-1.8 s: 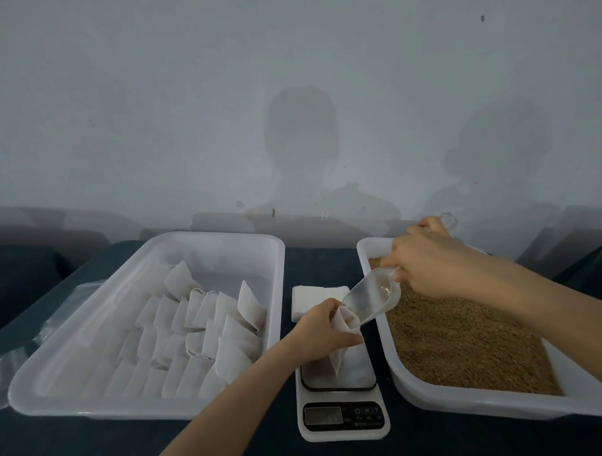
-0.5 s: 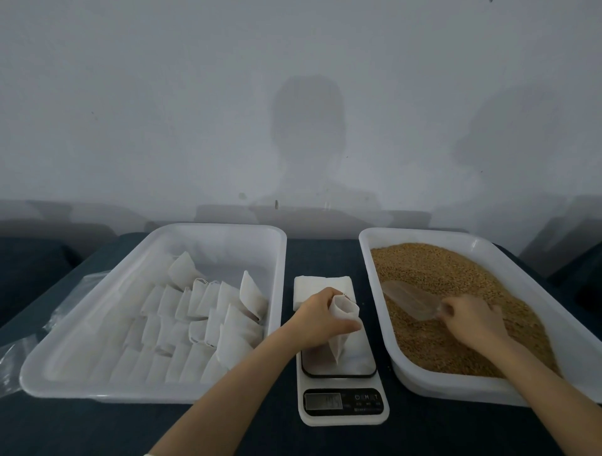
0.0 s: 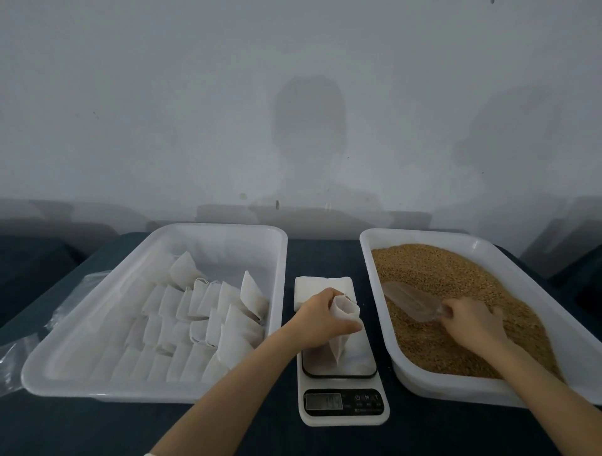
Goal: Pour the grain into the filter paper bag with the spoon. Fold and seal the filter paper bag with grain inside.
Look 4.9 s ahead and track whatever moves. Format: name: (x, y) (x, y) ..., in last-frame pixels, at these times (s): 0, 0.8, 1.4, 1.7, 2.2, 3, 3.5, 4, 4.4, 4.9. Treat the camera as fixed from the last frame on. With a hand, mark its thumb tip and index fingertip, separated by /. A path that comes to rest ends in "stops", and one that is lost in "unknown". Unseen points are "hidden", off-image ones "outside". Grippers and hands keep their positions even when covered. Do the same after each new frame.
clear plastic scoop: (426, 307) (433, 309) (433, 309) (433, 309) (427, 307) (454, 323) (460, 324) (469, 316) (423, 304) (396, 293)
left hand: (361, 321)/(348, 297) (359, 328)/(348, 300) (329, 310)/(324, 305) (324, 319)/(321, 307) (325, 318)/(320, 309) (325, 313)/(320, 314) (324, 311)/(320, 313) (324, 312)/(321, 314) (329, 312)/(327, 314) (330, 313)/(328, 318)
right hand: (437, 308)/(442, 321) (333, 313)/(331, 310) (353, 298)/(347, 299) (351, 313)/(340, 306) (466, 326)/(468, 317) (465, 318)/(461, 295) (484, 318)/(476, 311) (498, 321)/(489, 309) (449, 302)/(439, 294) (426, 280)/(413, 274)

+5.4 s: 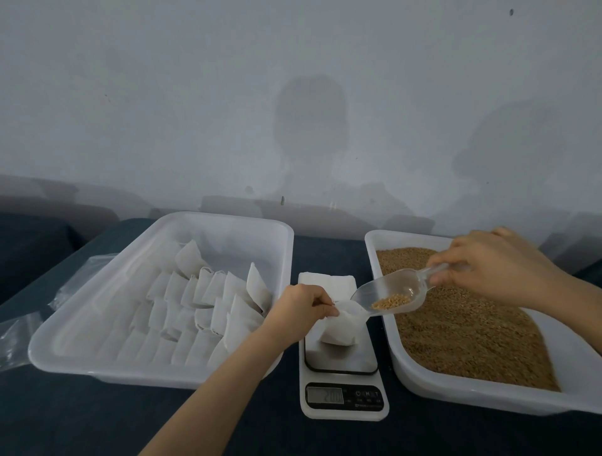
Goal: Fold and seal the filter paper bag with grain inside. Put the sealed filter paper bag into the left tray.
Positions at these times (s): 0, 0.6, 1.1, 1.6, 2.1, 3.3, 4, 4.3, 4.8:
clear plastic scoop: (403, 289) (397, 286) (388, 277) (441, 283) (441, 317) stops
left hand: (336, 308)/(334, 312) (337, 310)/(334, 313) (336, 310)/(334, 312) (335, 308)/(332, 312) (336, 307)/(333, 310) (334, 306)/(327, 308) (332, 304)/(328, 303) (335, 307)/(328, 305) (360, 324)/(352, 310)
right hand: (425, 274)/(416, 261) (418, 266)/(412, 256) (415, 266)/(420, 248) (459, 289)/(465, 299) (383, 308)/(374, 289) (364, 309)/(359, 302) (364, 310)/(359, 302) (363, 312)/(359, 306) (364, 312)/(358, 311)

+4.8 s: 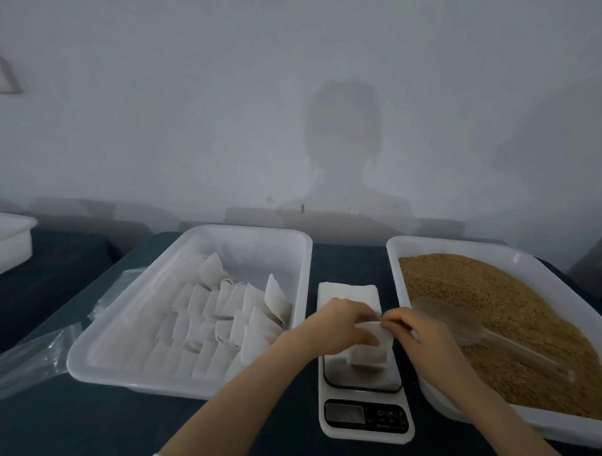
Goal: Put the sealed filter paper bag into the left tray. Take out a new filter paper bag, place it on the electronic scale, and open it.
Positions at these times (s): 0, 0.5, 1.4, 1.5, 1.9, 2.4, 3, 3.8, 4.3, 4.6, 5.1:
white filter paper bag: (370, 344) (239, 255) (222, 270) stops
white filter paper bag: (349, 294) (349, 294) (349, 294) (349, 294) (360, 299) (359, 299) (330, 268) (332, 271) (362, 302) (372, 306) (371, 312)
left hand: (379, 339)/(371, 323) (242, 240)/(234, 258) (256, 240)/(255, 228) (303, 245)/(307, 243) (348, 308)/(345, 299) (356, 298)/(344, 297) (316, 262)/(320, 261) (318, 269)/(330, 268) (338, 293)/(337, 283) (376, 326)/(375, 322) (368, 303)/(367, 310)
right hand: (383, 327)/(376, 326) (404, 318)/(392, 310) (417, 305)/(405, 295) (425, 301)/(412, 292) (436, 302)/(422, 294) (432, 304)/(419, 298) (411, 306)/(400, 299) (358, 281)/(348, 285) (369, 306)/(367, 313) (368, 308)/(362, 319) (368, 307)/(365, 324)

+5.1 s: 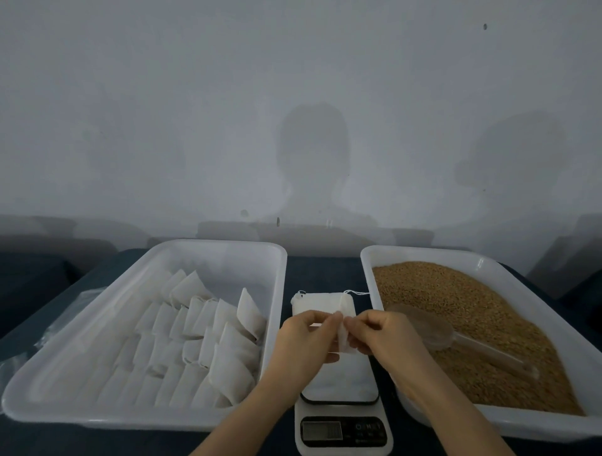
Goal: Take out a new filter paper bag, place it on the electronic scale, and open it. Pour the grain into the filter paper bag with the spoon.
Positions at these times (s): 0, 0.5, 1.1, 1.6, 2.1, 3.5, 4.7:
clear plastic scoop: (442, 334) (442, 334) (442, 334) (442, 334) (442, 334) (482, 331) (449, 320)
white filter paper bag: (345, 322) (348, 331) (347, 324) (345, 330) (347, 342) (338, 353) (338, 351)
left hand: (342, 313)/(341, 319) (334, 320)/(333, 334) (338, 314)/(325, 309) (350, 346)/(320, 289) (363, 357)/(354, 317) (350, 370)/(341, 322) (351, 371)/(342, 320)
right hand: (343, 317)/(340, 334) (352, 319)/(356, 321) (355, 328)/(367, 350) (356, 332)/(356, 342) (355, 324)/(351, 326) (481, 335)/(493, 331) (463, 330)/(457, 323)

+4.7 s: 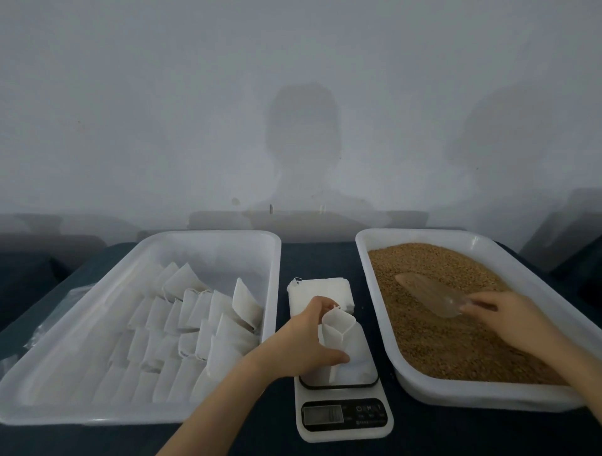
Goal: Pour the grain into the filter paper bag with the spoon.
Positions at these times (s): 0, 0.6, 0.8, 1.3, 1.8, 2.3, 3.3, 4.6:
clear plastic scoop: (446, 300) (424, 297) (410, 301) (392, 304) (384, 306) (381, 299) (360, 283) (457, 330)
left hand: (349, 355)/(339, 305) (350, 355)/(342, 307) (350, 354)/(343, 306) (351, 346)/(339, 306) (354, 348)/(343, 308) (357, 338)/(346, 305) (347, 333)/(336, 300) (347, 333)/(335, 301)
right hand: (460, 309)/(454, 303) (451, 308)/(440, 294) (439, 309)/(423, 294) (411, 306)/(405, 295) (397, 306)/(391, 288) (393, 300)/(385, 277) (368, 261)/(367, 265) (474, 327)/(462, 311)

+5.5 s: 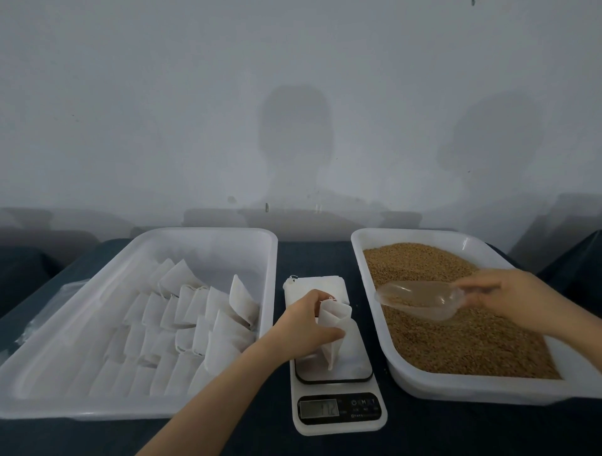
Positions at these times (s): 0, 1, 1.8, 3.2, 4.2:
clear plastic scoop: (435, 299) (374, 284) (363, 282) (388, 262) (448, 327)
right hand: (458, 304)/(446, 290) (383, 272)/(372, 259) (395, 257)/(382, 261) (426, 268)/(418, 243) (461, 325)/(452, 309)

